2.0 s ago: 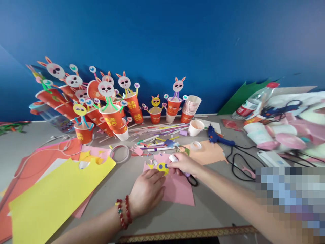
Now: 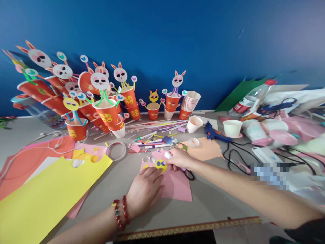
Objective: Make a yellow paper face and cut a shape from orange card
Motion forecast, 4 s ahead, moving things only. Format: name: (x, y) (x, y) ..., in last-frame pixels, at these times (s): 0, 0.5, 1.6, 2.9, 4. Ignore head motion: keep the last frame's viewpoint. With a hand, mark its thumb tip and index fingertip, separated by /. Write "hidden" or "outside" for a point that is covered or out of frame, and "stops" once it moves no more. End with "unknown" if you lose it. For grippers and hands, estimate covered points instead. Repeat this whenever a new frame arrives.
purple glue stick: (172, 157) (172, 158) (173, 174) (185, 151) hidden
left hand: (163, 186)/(166, 178) (162, 187)/(166, 178) (162, 186)/(166, 178) (162, 182)/(166, 180) (182, 130)/(185, 128)
right hand: (164, 164)/(166, 163) (165, 164)/(166, 163) (173, 176)/(164, 166) (177, 150)/(175, 151) unknown

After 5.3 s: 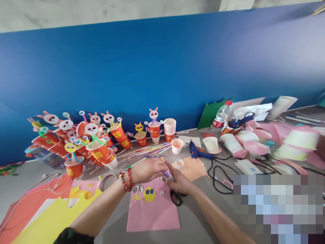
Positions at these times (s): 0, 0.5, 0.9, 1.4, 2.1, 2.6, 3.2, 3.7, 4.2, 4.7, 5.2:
purple glue stick: (168, 174) (169, 170) (168, 153) stops
black pen: hidden hidden hidden hidden hidden hidden (185, 177) (196, 201) (173, 190) (173, 197) (172, 197)
left hand: (165, 174)/(169, 174) (168, 172)/(173, 165) (169, 152)/(172, 144) (168, 156)/(172, 144) (147, 182)/(152, 174) (146, 198)/(152, 186) (149, 198)/(152, 183) (148, 200)/(149, 182) (147, 198)/(149, 181) stops
right hand: (169, 182)/(163, 159) (167, 176)/(167, 153) (185, 154)/(185, 146) (179, 158)/(178, 150) (177, 159)/(176, 152) (179, 174)/(178, 171) (187, 180)/(184, 181) (186, 191)/(179, 192) (160, 180)/(160, 186) (152, 192)/(152, 193) (154, 191)/(155, 196)

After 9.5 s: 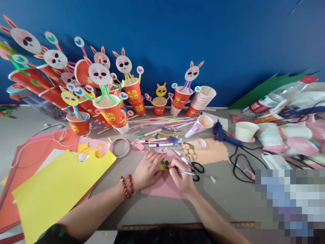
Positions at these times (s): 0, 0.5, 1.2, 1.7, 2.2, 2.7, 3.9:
black pen: (183, 171) (183, 171) (184, 171) (184, 171) (185, 171) (193, 177) (215, 159)
right hand: (172, 166)/(173, 172) (173, 166)/(174, 172) (173, 166)/(175, 171) (173, 165)/(174, 171) (174, 165)/(175, 172) (178, 166)/(176, 167) (219, 157)/(209, 147)

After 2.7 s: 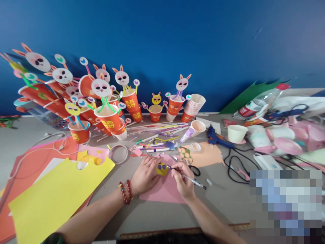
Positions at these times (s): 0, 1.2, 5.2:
black pen: (188, 178) (209, 161) (205, 160)
white and teal marker: (147, 140) (147, 140) (141, 136)
teal marker cap: (139, 143) (139, 143) (131, 142)
left hand: (161, 174)/(164, 159) (161, 174)/(163, 159) (133, 142)/(134, 141)
right hand: (174, 169)/(172, 170) (214, 159)/(203, 150) unknown

